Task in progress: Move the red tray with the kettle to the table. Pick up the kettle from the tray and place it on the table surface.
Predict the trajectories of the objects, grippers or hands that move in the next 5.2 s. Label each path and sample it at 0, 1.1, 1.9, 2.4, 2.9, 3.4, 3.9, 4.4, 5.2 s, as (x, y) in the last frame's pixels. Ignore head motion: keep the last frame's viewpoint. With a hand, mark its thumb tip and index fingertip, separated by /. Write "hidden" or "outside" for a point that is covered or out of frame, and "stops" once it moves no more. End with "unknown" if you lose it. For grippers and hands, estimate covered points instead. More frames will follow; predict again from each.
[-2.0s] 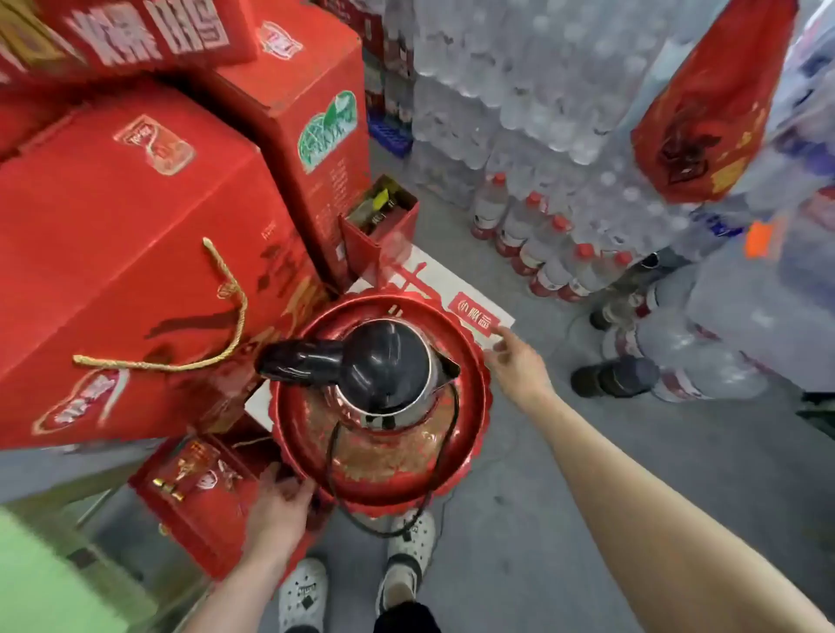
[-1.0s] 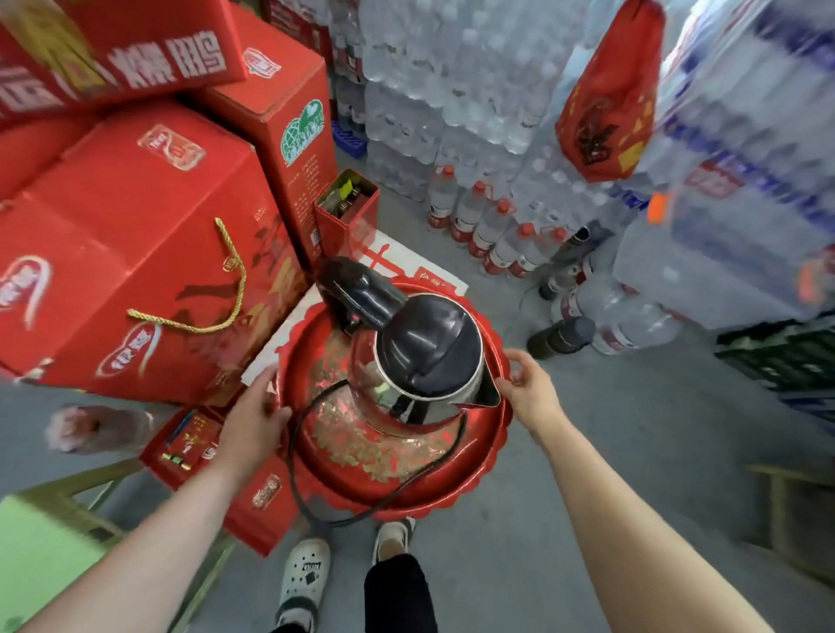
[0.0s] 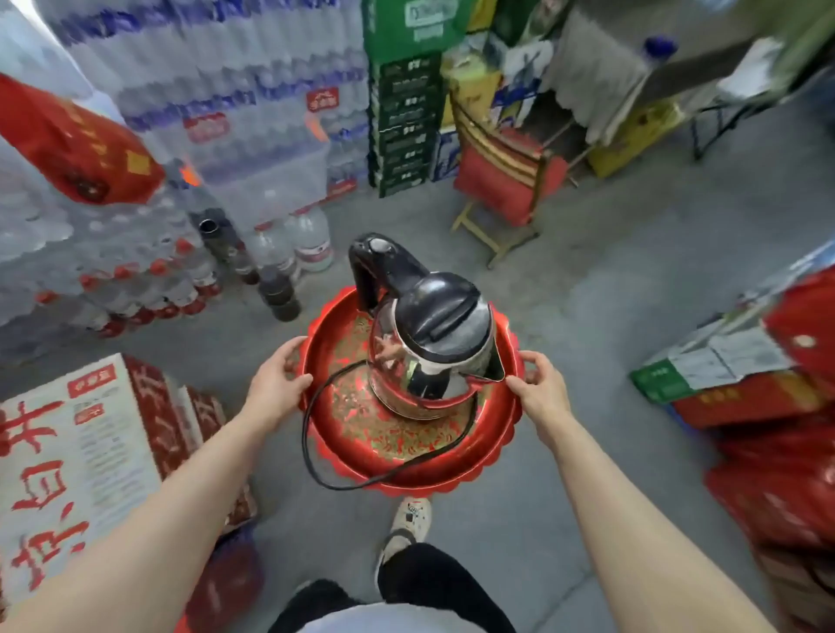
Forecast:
red round tray with kettle base: (410, 392) (699, 172) (784, 69) (805, 34) outside outside outside outside outside
steel kettle with black handle: (428, 337) (723, 153) (799, 61) (805, 28) outside outside outside outside outside
left hand: (307, 377)/(305, 336) (633, 141)/(641, 125) (729, 53)/(734, 40) (749, 32)/(747, 20) (721, 3)/outside (675, 6)/outside (659, 15)/(646, 9) outside outside
right hand: (513, 383)/(514, 360) (764, 209)/(776, 197) outside outside (797, 4)/outside outside outside outside outside

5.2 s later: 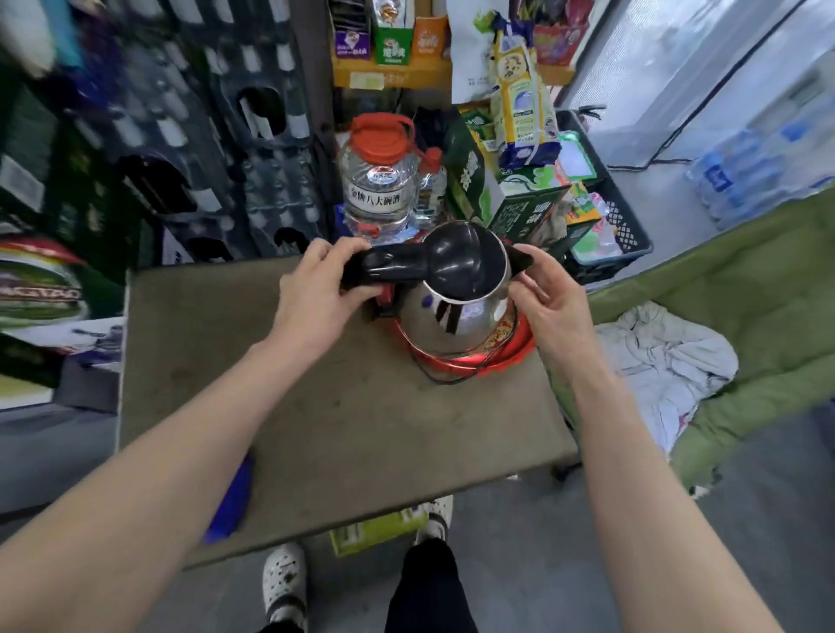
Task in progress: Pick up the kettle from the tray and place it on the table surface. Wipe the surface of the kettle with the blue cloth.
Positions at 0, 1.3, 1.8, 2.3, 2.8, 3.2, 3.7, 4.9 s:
steel kettle with black handle: (450, 287) (395, 409) (396, 409) (399, 393) (374, 436) (386, 300) (359, 224) (244, 150)
blue cloth: (232, 502) (256, 494) (440, 488) (400, 434) (424, 375) (380, 344) outside hidden
left hand: (379, 285)/(367, 247) (268, 488)/(259, 465) (335, 436)/(338, 375) (346, 417)/(358, 370) (363, 402)/(360, 358) (237, 129)/(259, 146) outside unknown
right hand: (512, 288)/(508, 248) (428, 495)/(428, 475) (439, 485)/(454, 483) (393, 475)/(371, 436) (411, 415)/(412, 366) (376, 417)/(359, 330) (297, 107)/outside unknown

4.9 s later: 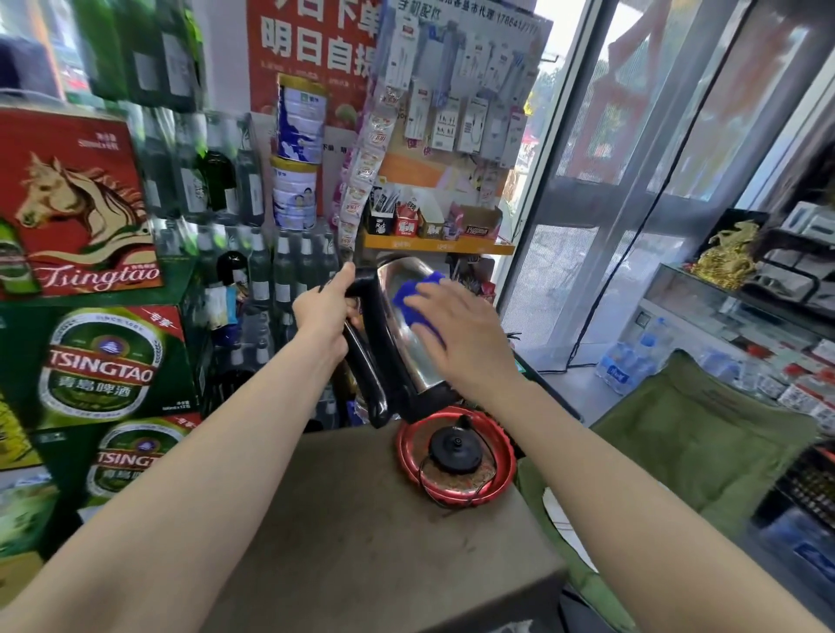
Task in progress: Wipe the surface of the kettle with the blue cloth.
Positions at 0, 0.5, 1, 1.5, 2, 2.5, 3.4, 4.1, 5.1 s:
steel kettle with black handle: (404, 339) (418, 363) (392, 355) (364, 348) (393, 361) (403, 366) (412, 411) (420, 503) (404, 531)
blue cloth: (416, 300) (430, 295) (402, 287) (394, 315) (399, 299) (412, 291) (442, 412) (453, 541) (320, 548)
left hand: (355, 265)/(352, 286) (363, 285)/(358, 301) (332, 286)/(332, 303) (312, 285)/(308, 307) (337, 290)/(335, 307) (363, 290)/(359, 306) (401, 365)/(384, 355) (437, 535)/(415, 495) (330, 540)/(315, 527)
right hand: (419, 323)/(412, 299) (428, 290)/(419, 276) (400, 307)/(389, 299) (372, 344)/(366, 331) (400, 302)/(394, 286) (415, 298)/(408, 285) (437, 416)/(456, 388) (462, 542)/(456, 512) (415, 528)/(426, 536)

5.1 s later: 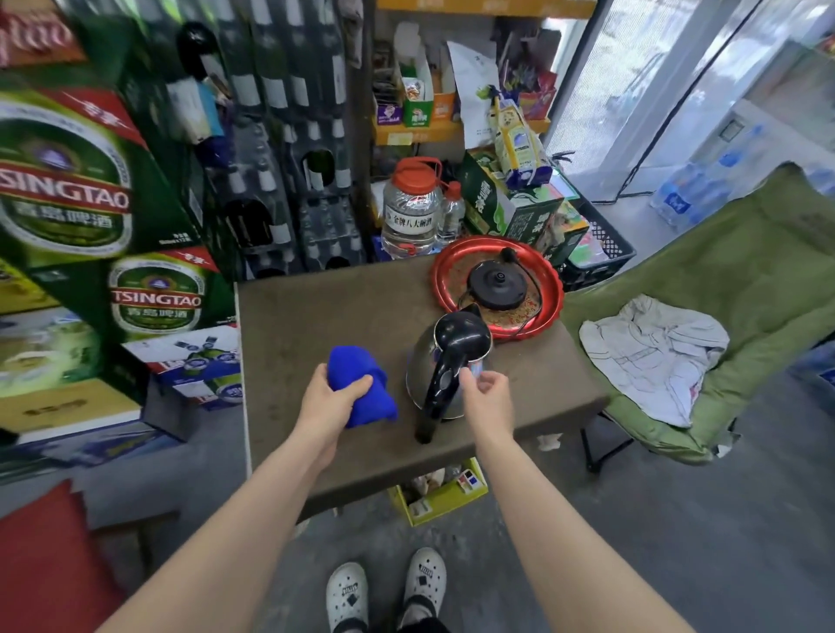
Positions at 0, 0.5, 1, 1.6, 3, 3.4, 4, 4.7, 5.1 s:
steel kettle with black handle: (446, 365) (463, 357) (514, 269) (596, 202) (585, 168) (587, 150) (585, 183) (566, 161) (575, 151)
blue cloth: (360, 385) (335, 388) (449, 193) (526, 146) (536, 114) (540, 161) (538, 114) (508, 152) (513, 210)
left hand: (370, 378)/(352, 365) (335, 371)/(321, 361) (461, 205)/(442, 201) (584, 208)/(559, 137) (584, 176)/(565, 76) (581, 229)/(583, 143) (560, 110)/(517, 54) (561, 207)/(530, 132) (544, 204)/(498, 141)
right hand: (462, 366)/(474, 373) (462, 347)/(475, 350) (551, 208)/(567, 184) (635, 99)/(641, 96) (682, 11)/(676, 24) outside/(689, 29) (679, 20)/(677, 22) (638, 31)/(647, 36) (677, 11)/(688, 15)

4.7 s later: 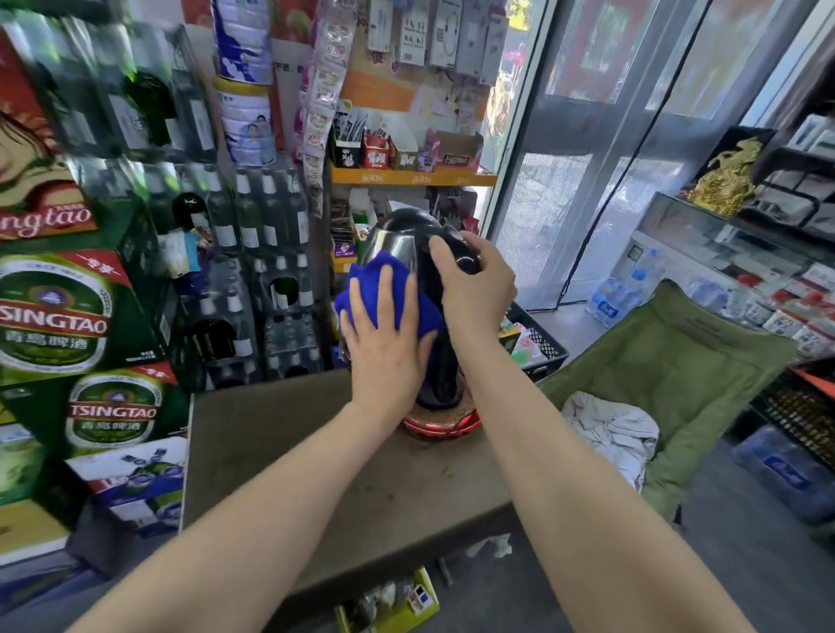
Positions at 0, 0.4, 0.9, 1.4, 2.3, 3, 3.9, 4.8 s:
steel kettle with black handle: (415, 303) (419, 297) (403, 375) (397, 442) (406, 441) (397, 445) (397, 442) (392, 448)
blue cloth: (386, 295) (391, 332) (358, 385) (363, 460) (455, 451) (422, 451) (423, 456) (416, 473)
left hand: (426, 329)/(400, 283) (411, 328)/(378, 289) (344, 363)/(345, 364) (356, 442)/(356, 436) (421, 439)/(399, 413) (413, 457)/(367, 422) (414, 455)/(370, 417) (406, 461)/(364, 413)
right hand: (437, 237)/(451, 235) (453, 229)/(470, 227) (417, 384)/(432, 359) (412, 464)/(424, 441) (456, 440)/(464, 438) (424, 453)/(423, 450) (426, 438)/(418, 447) (424, 458)/(413, 463)

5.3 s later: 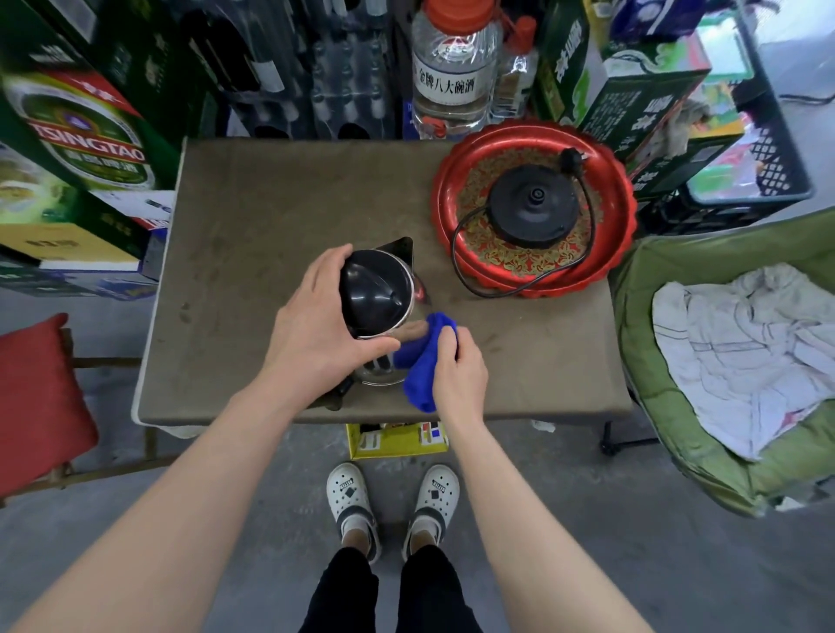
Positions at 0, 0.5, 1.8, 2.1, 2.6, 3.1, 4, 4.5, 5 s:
steel kettle with black handle: (381, 313) (380, 314) (309, 326) (314, 332) (312, 322) (432, 314) (388, 324) (389, 312) (387, 320)
blue cloth: (427, 360) (441, 300) (358, 320) (382, 373) (382, 371) (490, 355) (438, 336) (443, 255) (434, 313)
left hand: (399, 343)/(351, 243) (399, 349)/(352, 247) (342, 344)/(249, 259) (342, 343)/(250, 258) (366, 344)/(255, 266) (441, 365)/(418, 237) (372, 376)/(385, 254) (398, 348)/(387, 243) (401, 361)/(381, 254)
right hand: (450, 330)/(434, 337) (429, 257)/(423, 271) (367, 316)/(347, 302) (388, 363)/(384, 351) (394, 353)/(387, 348) (509, 343)/(501, 326) (446, 309)/(434, 315) (452, 236)/(445, 228) (440, 301)/(435, 281)

